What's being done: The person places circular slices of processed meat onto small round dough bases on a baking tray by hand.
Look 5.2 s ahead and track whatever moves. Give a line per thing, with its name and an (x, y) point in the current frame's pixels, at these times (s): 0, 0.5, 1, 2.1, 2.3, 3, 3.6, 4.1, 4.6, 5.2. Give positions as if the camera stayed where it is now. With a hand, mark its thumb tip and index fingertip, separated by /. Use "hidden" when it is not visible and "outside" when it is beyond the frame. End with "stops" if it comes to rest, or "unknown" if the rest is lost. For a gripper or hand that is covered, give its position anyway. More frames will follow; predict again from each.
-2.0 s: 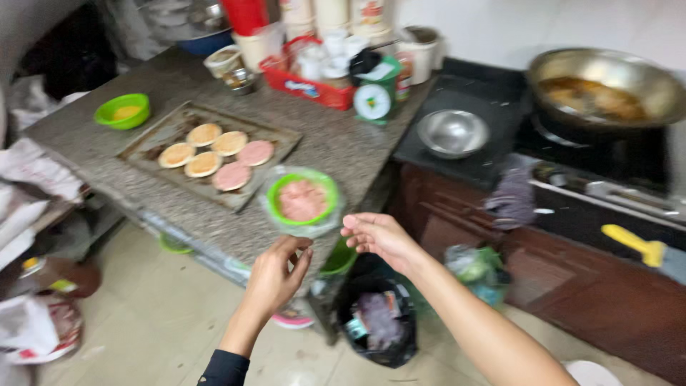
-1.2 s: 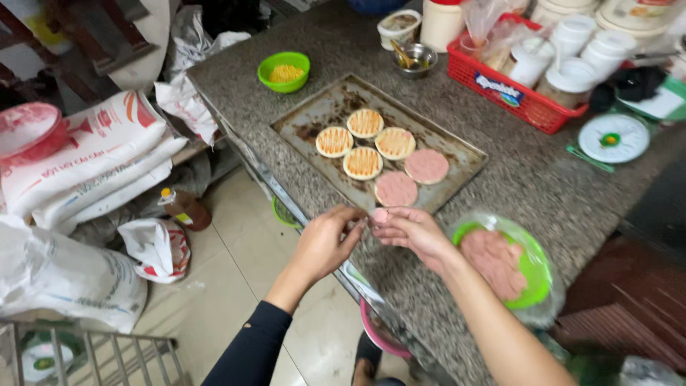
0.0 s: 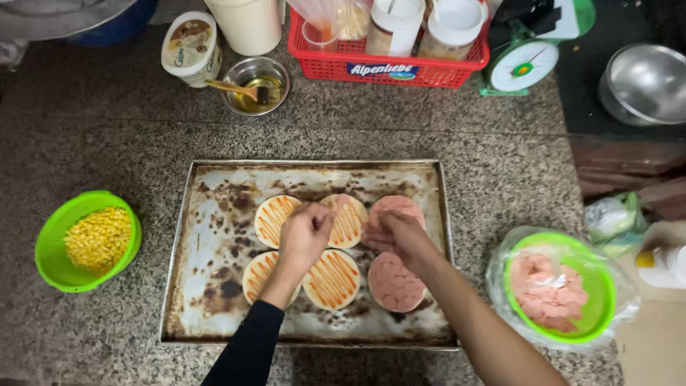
small stack of pink meat slices: hidden hidden hidden hidden hidden hidden hidden (528, 286) (554, 272) (559, 285)
left hand: (332, 214)/(327, 215) (336, 207)/(334, 205) (334, 205)/(327, 208) (335, 218)/(333, 218) (332, 215)/(327, 224) (338, 206)/(326, 221) (487, 268)/(476, 262) (546, 318)/(538, 302) (541, 316)/(534, 291) (569, 303)/(560, 285)
right hand: (384, 213)/(373, 218) (371, 212)/(368, 209) (365, 211)/(362, 214) (363, 221)/(359, 219) (364, 222)/(360, 220) (386, 218)/(380, 217) (585, 280)/(577, 275) (519, 302)/(519, 278) (555, 270)/(545, 264) (579, 268)/(562, 268)

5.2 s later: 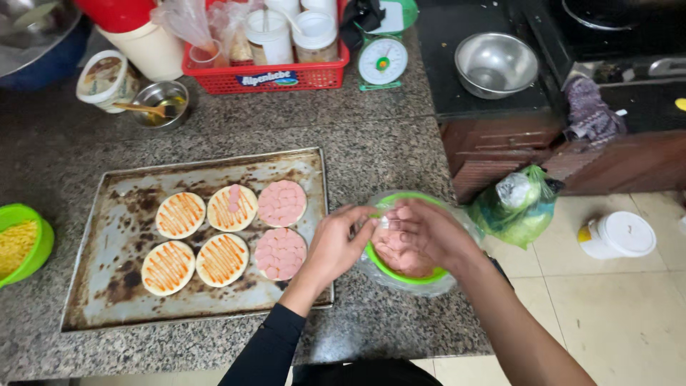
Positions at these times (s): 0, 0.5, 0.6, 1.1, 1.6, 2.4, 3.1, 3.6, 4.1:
small stack of pink meat slices: (392, 219) (317, 202) (298, 208) (231, 211) (226, 205) (268, 198) (235, 205) (223, 203) (229, 210)
left hand: (372, 223)/(373, 212) (290, 209)/(292, 196) (272, 210)/(274, 197) (223, 220)/(218, 211) (220, 212)/(221, 203) (227, 203)/(227, 205) (220, 197)/(222, 194) (208, 205)/(205, 212) (223, 211)/(218, 216)
right hand: (411, 203)/(401, 206) (322, 201)/(315, 196) (303, 208)/(297, 200) (250, 208)/(247, 203) (247, 208)/(245, 203) (269, 195)/(272, 191) (250, 207)/(250, 208) (256, 203)/(253, 202) (264, 201)/(262, 203)

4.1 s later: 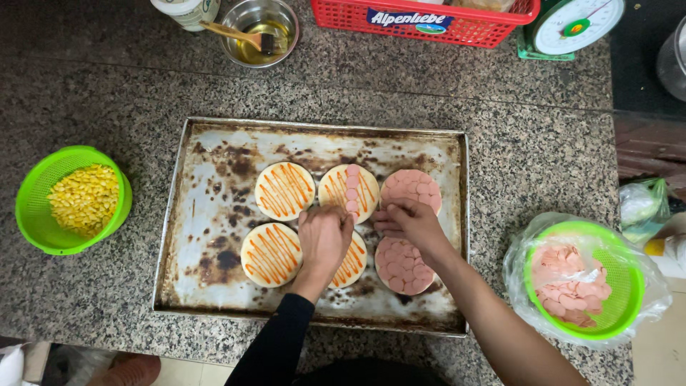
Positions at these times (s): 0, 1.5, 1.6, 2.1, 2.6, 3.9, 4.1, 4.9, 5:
handful of pink meat slices: hidden (555, 283) (557, 283) (581, 272) (536, 245) (350, 192) (361, 193) (377, 182) (376, 181)
left hand: (351, 216)/(343, 220) (548, 320)/(552, 308) (554, 327)/(556, 313) (574, 327)/(571, 311) (575, 298)/(574, 282) (345, 191)/(341, 189) (334, 179)/(332, 178) (338, 161)/(333, 162) (338, 161)/(334, 162)
right hand: (392, 206)/(383, 204) (549, 296)/(546, 278) (549, 292)/(547, 278) (597, 269)/(583, 258) (564, 234)/(551, 233) (355, 196)/(351, 188) (360, 192)/(355, 186) (380, 173)/(375, 171) (380, 173)/(375, 171)

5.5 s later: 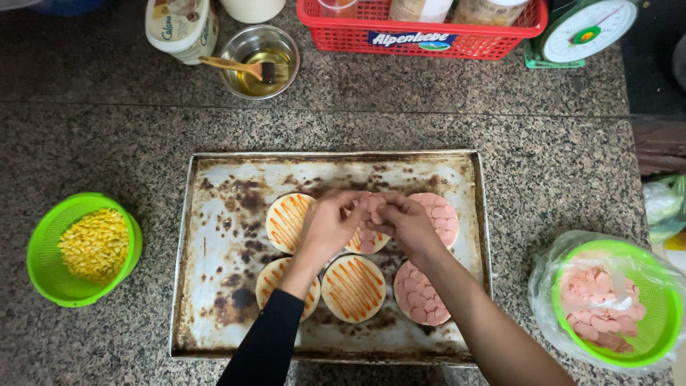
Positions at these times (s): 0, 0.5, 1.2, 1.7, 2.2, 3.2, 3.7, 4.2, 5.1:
handful of pink meat slices: (374, 209) (384, 216) (382, 216) (360, 227) (374, 223) (356, 232) (377, 225) stops
left hand: (362, 207)/(359, 198) (331, 202)/(327, 205) (337, 205)/(332, 210) (359, 219)/(352, 215) (336, 220)/(332, 220) (350, 229)/(350, 220) (328, 226)/(329, 224) (337, 226)/(331, 231) (326, 227)/(323, 229)
right hand: (380, 206)/(371, 199) (389, 208)/(382, 207) (385, 211)/(377, 206) (365, 227)/(358, 218) (375, 217)/(369, 216) (363, 233)/(356, 222) (381, 224)/(376, 222) (383, 224)/(377, 222) (389, 218)/(382, 220)

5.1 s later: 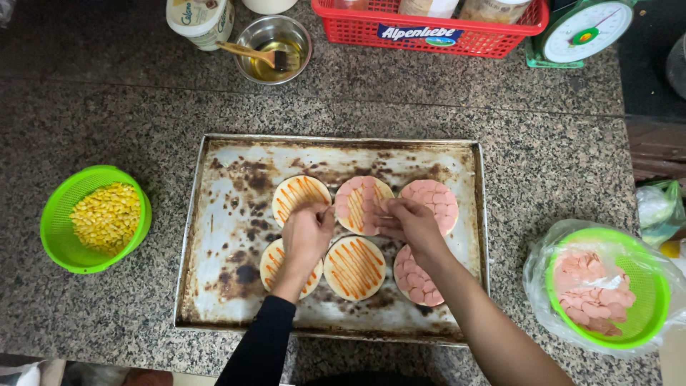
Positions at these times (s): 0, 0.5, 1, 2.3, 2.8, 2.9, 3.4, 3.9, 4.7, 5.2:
handful of pink meat slices: (384, 210) (379, 216) (366, 224) (349, 221) hidden hidden hidden hidden hidden hidden
handful of pink meat slices: hidden hidden hidden hidden hidden hidden (583, 265) (594, 262) (632, 283) (462, 256)
left hand: (332, 209)/(329, 212) (349, 218)/(338, 225) (365, 219)/(358, 219) (354, 215)/(349, 221) (443, 237)/(435, 234) (481, 259)/(473, 254) (571, 320)/(564, 305) (577, 321)/(568, 304) (636, 320)/(625, 304) (473, 276)/(465, 261)
right hand: (392, 205)/(385, 208) (385, 213)/(379, 212) (378, 222)/(369, 217) (410, 210)/(399, 208) (646, 259)/(624, 259) (662, 278)/(646, 274) (577, 286)/(590, 249) (600, 270)/(589, 258) (656, 278)/(622, 269) (467, 240)/(448, 236)

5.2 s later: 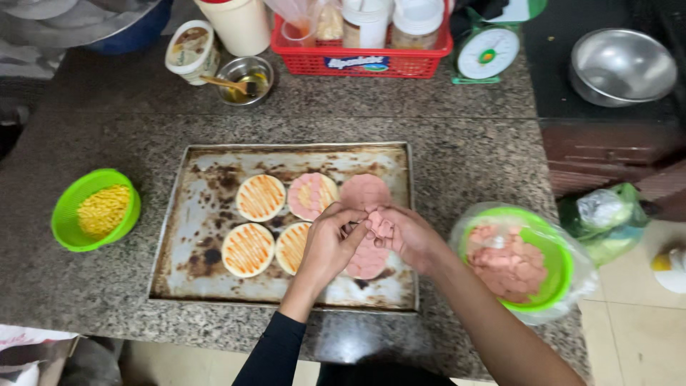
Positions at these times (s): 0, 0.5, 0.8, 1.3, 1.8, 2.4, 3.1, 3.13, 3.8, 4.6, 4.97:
handful of pink meat slices: (378, 224) (319, 210) (312, 204) (316, 200) (317, 204) (324, 202) (350, 199) (350, 198) (334, 193) (341, 199) (340, 198)
left hand: (368, 226)/(365, 217) (310, 213)/(312, 207) (311, 214)/(310, 198) (300, 196)/(300, 187) (305, 195)/(310, 186) (313, 195)/(314, 191) (306, 183)/(307, 181) (306, 182)/(307, 180) (303, 177)/(304, 172) (292, 184)/(288, 189) (305, 189)/(301, 194)
right hand: (381, 210)/(367, 208) (328, 207)/(318, 195) (329, 195)/(316, 189) (331, 195)/(319, 199) (325, 206)/(320, 204) (332, 202)/(324, 201) (347, 191)/(346, 192) (347, 191)/(345, 192) (335, 188)/(334, 188) (342, 191)/(339, 193) (344, 192)/(340, 193)

